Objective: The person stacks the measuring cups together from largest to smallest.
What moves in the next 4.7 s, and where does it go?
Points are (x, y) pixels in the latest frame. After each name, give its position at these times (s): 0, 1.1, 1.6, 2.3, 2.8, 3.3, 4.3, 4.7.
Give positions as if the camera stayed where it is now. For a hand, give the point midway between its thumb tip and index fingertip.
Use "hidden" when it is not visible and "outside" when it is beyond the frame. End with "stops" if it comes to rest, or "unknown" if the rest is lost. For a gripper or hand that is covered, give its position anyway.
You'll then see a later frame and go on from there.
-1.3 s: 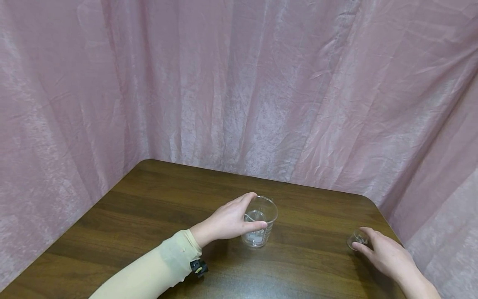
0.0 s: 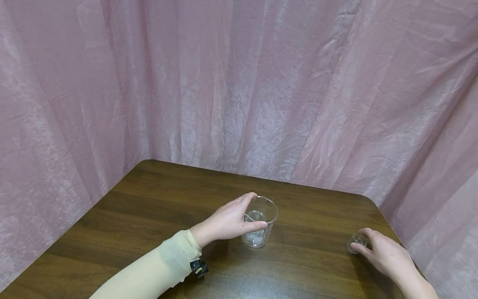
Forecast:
small clear measuring cup: (358, 243) (356, 243) (355, 241) (340, 232) (327, 225) (315, 217) (301, 209) (298, 207)
right hand: (351, 237) (351, 239) (348, 235) (334, 228) (320, 222) (308, 216) (294, 207) (293, 204)

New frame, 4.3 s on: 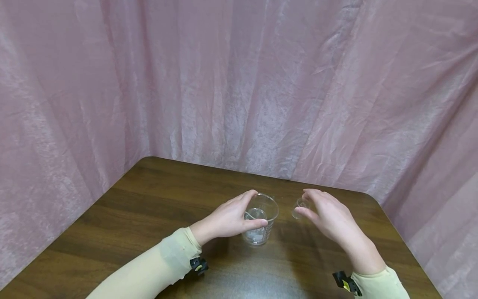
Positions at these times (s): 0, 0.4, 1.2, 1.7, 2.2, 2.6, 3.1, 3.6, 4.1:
small clear measuring cup: (302, 208) (299, 206) (290, 198) (285, 194) (277, 194) (271, 197) (266, 200) (265, 204) (263, 207)
right hand: (295, 205) (294, 202) (285, 195) (279, 192) (271, 193) (265, 194) (260, 198) (258, 201) (256, 205)

